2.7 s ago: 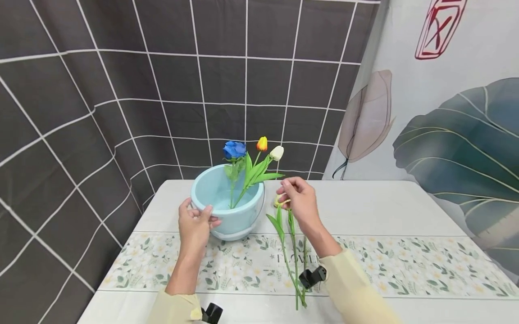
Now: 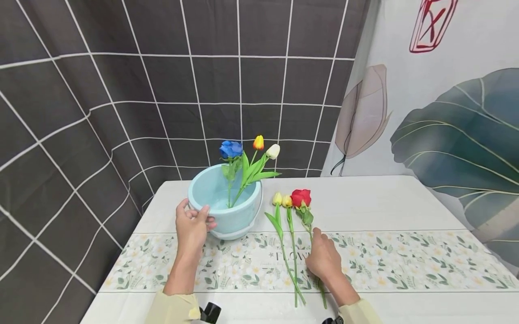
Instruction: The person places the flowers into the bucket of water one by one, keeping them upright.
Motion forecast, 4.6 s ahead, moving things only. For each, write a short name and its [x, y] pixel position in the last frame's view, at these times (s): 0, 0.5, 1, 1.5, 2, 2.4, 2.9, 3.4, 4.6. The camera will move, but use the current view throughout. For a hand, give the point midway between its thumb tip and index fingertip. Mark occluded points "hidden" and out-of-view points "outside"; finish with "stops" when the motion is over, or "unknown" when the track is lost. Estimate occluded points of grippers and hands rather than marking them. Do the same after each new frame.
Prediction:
red rose: [311, 237] [315, 237] [312, 237] [312, 225] [304, 198] [300, 175] [290, 161] [275, 148] [253, 170]
right hand: [320, 246] [324, 246] [314, 241] [315, 225] [309, 198] [301, 179] [290, 163] [273, 153] [241, 178]

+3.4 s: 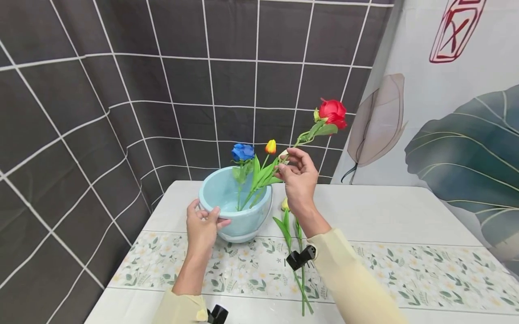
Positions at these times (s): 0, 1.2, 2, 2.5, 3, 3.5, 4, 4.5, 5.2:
red rose: [288, 153] [265, 174] [259, 182] [263, 185] stops
right hand: [286, 158] [253, 181] [248, 188] [280, 176] [326, 208] [317, 232] [307, 242] [305, 249] [310, 249]

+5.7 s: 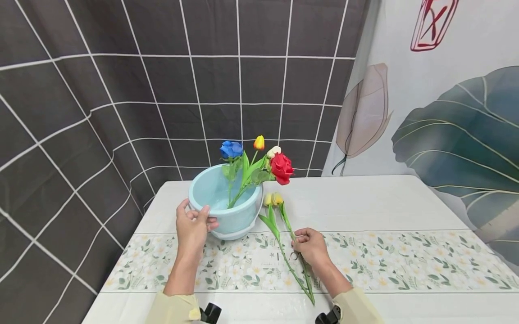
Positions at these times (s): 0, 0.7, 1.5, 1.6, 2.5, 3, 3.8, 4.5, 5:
pale yellow tulip: [294, 242] [301, 235] [315, 197] [312, 192] [282, 163] [269, 165] [245, 171] [247, 177] [247, 177]
right hand: [297, 241] [305, 228] [320, 193] [319, 188] [284, 162] [268, 166] [247, 182] [253, 179] [294, 175]

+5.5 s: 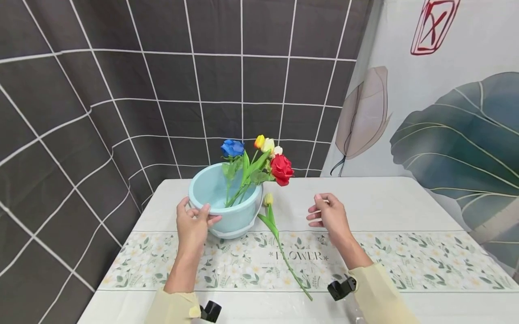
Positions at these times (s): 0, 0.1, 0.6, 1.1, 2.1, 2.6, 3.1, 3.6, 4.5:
pale yellow tulip: [281, 248] [281, 248] [281, 248] [281, 248] [285, 247] [284, 245] [292, 235] [305, 219] [313, 196]
right hand: [319, 197] [314, 204] [297, 232] [286, 247] [290, 251] [287, 250] [293, 239] [307, 222] [313, 201]

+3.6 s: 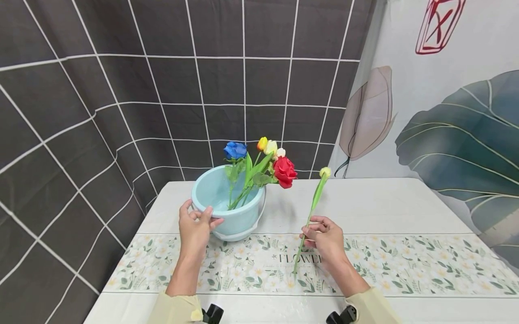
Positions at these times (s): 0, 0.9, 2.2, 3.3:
pale yellow tulip: [308, 221] [317, 198] [282, 164] [252, 168]
right hand: [310, 224] [316, 203] [275, 170] [249, 187]

